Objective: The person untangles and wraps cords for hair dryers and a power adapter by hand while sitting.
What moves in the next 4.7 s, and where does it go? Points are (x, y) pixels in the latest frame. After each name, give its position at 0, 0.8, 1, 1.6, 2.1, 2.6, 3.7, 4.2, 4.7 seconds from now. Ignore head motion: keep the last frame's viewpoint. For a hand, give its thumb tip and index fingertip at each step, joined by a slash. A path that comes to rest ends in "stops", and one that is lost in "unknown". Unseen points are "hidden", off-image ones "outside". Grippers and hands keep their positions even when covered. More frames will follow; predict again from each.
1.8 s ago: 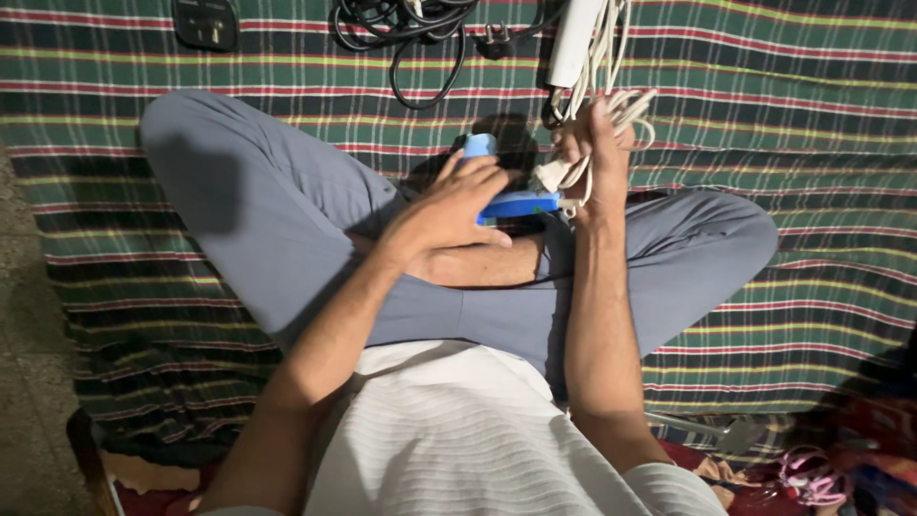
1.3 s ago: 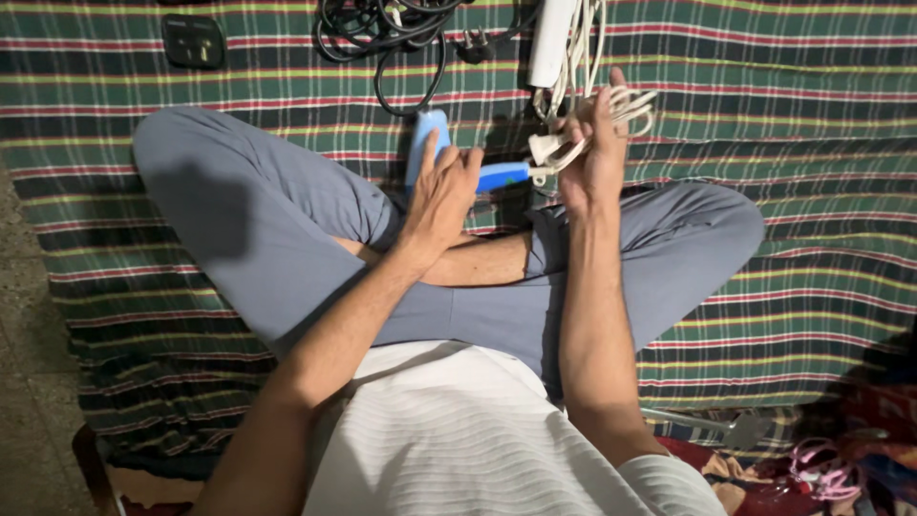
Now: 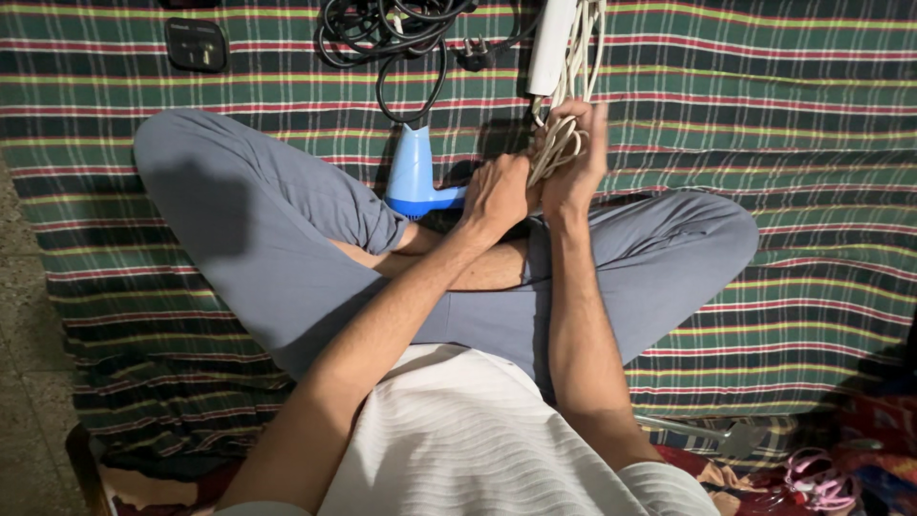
blue hair dryer with white cord: (417, 189) (412, 183) (408, 171) (477, 109) outside outside outside outside outside
left hand: (526, 182)/(523, 176) (524, 204)/(519, 197) (518, 205)/(517, 194) (521, 221)/(525, 215) (573, 132)/(593, 130) (612, 69)/(614, 39) (446, 120)/(456, 109) (424, 144)/(434, 140) (436, 150)/(439, 143)
right hand: (601, 111)/(564, 121) (511, 126)/(510, 124) (414, 213)/(435, 188) (455, 153)/(473, 146) (598, 51)/(619, 45) outside (597, 78)/(625, 65) (584, 77)/(638, 49) (564, 62)/(596, 19)

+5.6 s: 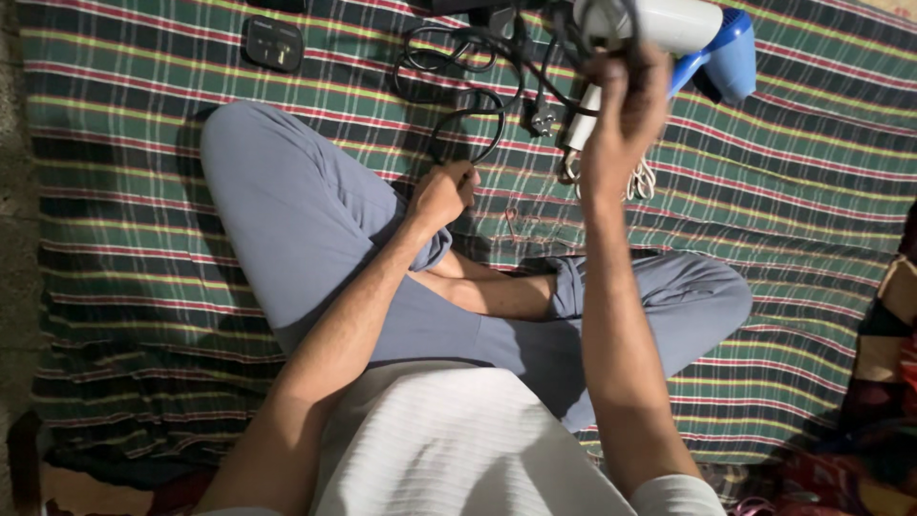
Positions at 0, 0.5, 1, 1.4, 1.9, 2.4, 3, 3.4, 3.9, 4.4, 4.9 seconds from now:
black power cord with white tag: (602, 32) (884, 150) (634, 196) (543, 231) (567, 116) (567, 116) (568, 110) (557, 138) (543, 170) (541, 184) (526, 209)
plain black power cord: (461, 103) (462, 120) (392, 135) (352, 148) (424, 116) (421, 142) (398, 105) (386, 102) stops
left hand: (471, 182)/(474, 182) (451, 142)/(446, 139) (327, 119)/(336, 110) (269, 113)/(284, 110) (233, 71)/(248, 61) (515, 211)/(514, 156) (388, 71)/(361, 39) (506, 168)/(489, 100) (513, 184)/(525, 166) (522, 191)/(510, 179) (524, 213)/(519, 222)
right hand: (614, 64)/(620, 45) outside (673, 219)/(661, 210) (577, 236)/(570, 221) (702, 234)/(691, 222) (581, 195)/(577, 171) (538, 157)/(552, 135) (566, 179)/(561, 179) (551, 186)/(561, 161) (566, 186)/(569, 160) (534, 193)/(535, 165)

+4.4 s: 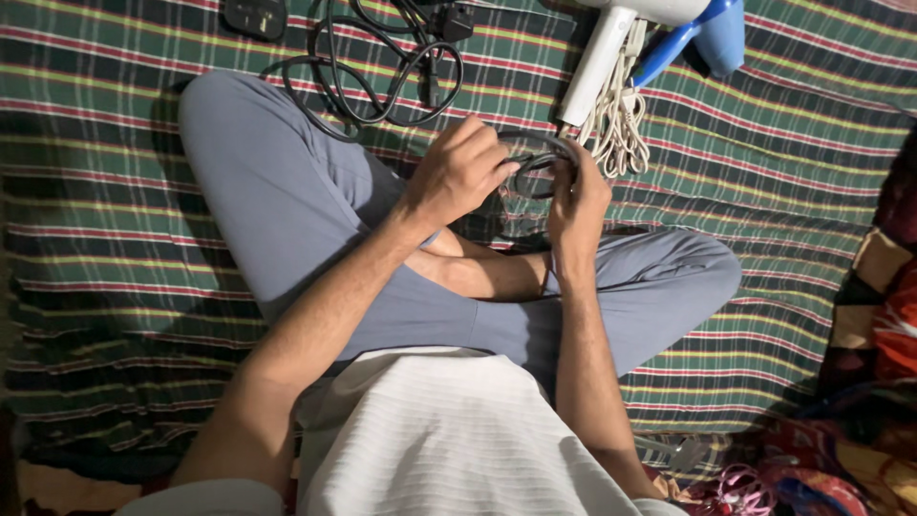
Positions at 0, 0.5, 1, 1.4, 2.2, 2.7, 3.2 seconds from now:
black power cord with white tag: (533, 162) (517, 188) (491, 200) (458, 136) (512, 234) (485, 192) (489, 201)
left hand: (514, 169)/(502, 157) (516, 192)/(511, 202) (507, 211)/(538, 161) (488, 152)/(500, 85) (525, 264)/(503, 270) (502, 201)/(498, 207) (505, 197)/(498, 208)
right hand: (559, 163)/(562, 137) (526, 171)/(527, 142) (486, 198)/(480, 184) (458, 215)/(463, 204) (512, 173)/(506, 166) (500, 192)/(491, 160) (491, 188)/(490, 172)

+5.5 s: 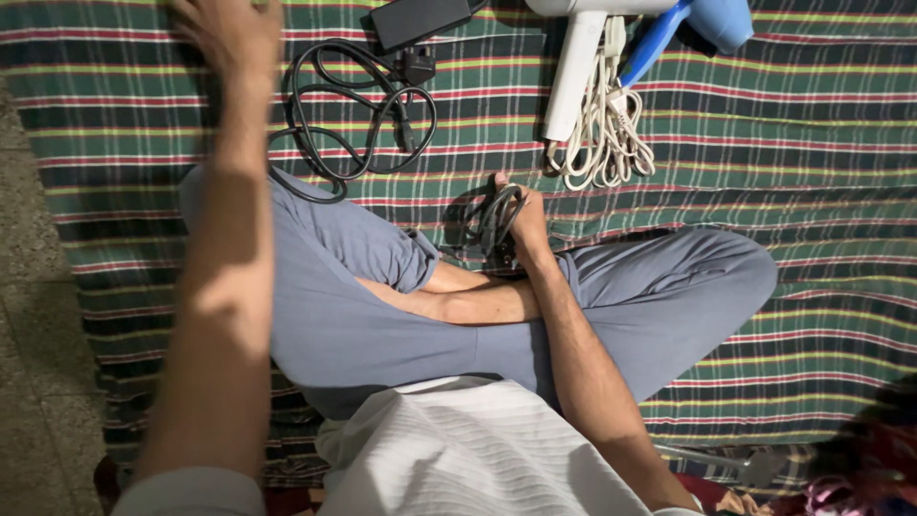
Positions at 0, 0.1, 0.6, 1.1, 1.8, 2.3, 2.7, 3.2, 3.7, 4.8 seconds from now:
black power cord with white tag: (494, 218) (494, 217) (488, 207) (480, 208) (489, 204) (494, 209) (487, 206) (491, 222) (476, 192) (489, 207)
left hand: outside (353, 69)/(334, 51) (494, 211)/(504, 209) (498, 197)/(498, 209) (510, 220)/(517, 217) (491, 186)/(501, 206) (494, 207)/(508, 196) (508, 231)/(499, 237) (483, 188)/(483, 204) (511, 221)/(501, 233)
right hand: (500, 176)/(495, 206) (501, 175)/(496, 205) (486, 191)/(482, 186) (492, 191)/(481, 181) (491, 197)/(485, 180) (499, 189)/(496, 182) (486, 201)/(483, 186) (471, 209)/(469, 204) (492, 181)/(485, 167) (496, 182)/(468, 167)

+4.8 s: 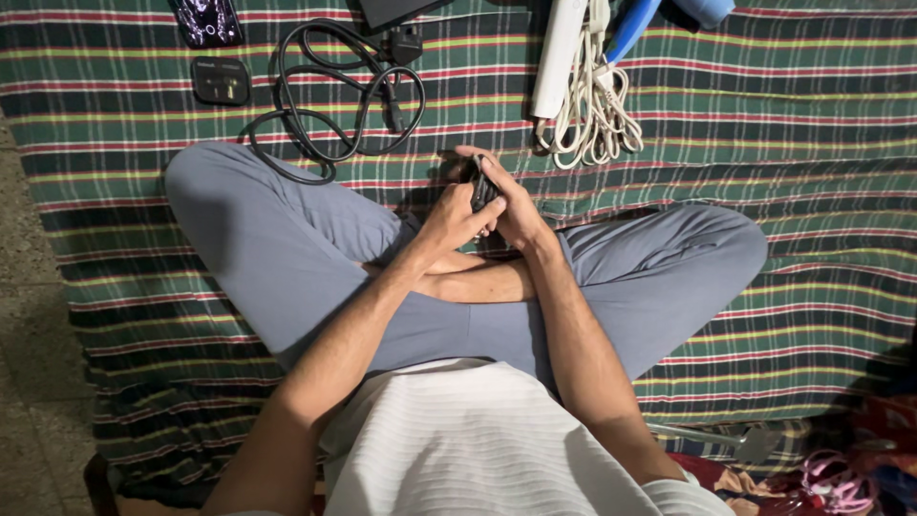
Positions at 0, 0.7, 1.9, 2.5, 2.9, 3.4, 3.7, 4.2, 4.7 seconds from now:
black power cord with white tag: (481, 186) (484, 187) (507, 184) (502, 183) (502, 181) (501, 182) (503, 181) (512, 177) (502, 176)
left hand: (504, 200)/(494, 213) (496, 212)/(489, 201) (513, 221)/(493, 148) (248, 32)/outside (295, 49)/(257, 17) (260, 24)/outside (266, 21)/outside (526, 234)/(495, 154) (503, 213)/(489, 169)
right hand: (487, 158)/(459, 146) (471, 179)/(466, 161) (507, 155)/(506, 155) (500, 159)/(502, 150) (499, 158)/(501, 147) (498, 160)/(501, 148) (499, 160)/(500, 148) (506, 157)/(514, 145) (495, 157)/(503, 147)

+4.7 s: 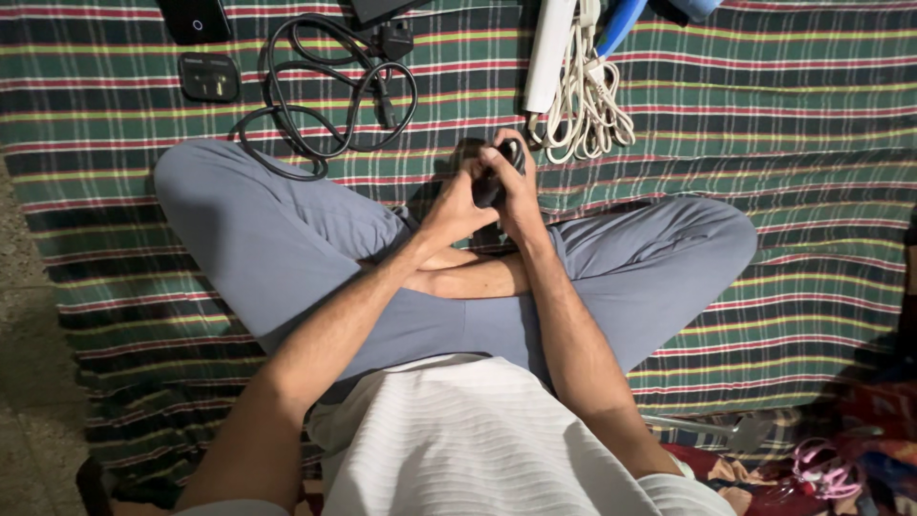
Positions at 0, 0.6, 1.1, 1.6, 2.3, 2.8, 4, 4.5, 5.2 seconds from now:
black power cord with white tag: (496, 172) (501, 170) (465, 144) (512, 157) (493, 149) (616, 102) (660, 71) stops
plain black power cord: (332, 96) (332, 96) (332, 96) (332, 96) (332, 96) (332, 96) (332, 96) (332, 96) (375, 124)
left hand: (497, 209)/(483, 166) (503, 198)/(491, 154) (453, 152)/(448, 145) (505, 213)/(511, 181) (491, 187)/(487, 176) (489, 205)/(489, 154) (493, 204)/(495, 152) (429, 142)/(432, 130) (479, 198)/(480, 165)
right hand: (488, 152)/(496, 143) (496, 154)/(497, 145) (469, 162)/(495, 116) (514, 148)/(509, 127) (488, 157)/(484, 139) (607, 102)/(616, 61) (562, 93)/(604, 52) (498, 144)/(489, 140) (496, 143)/(494, 136)

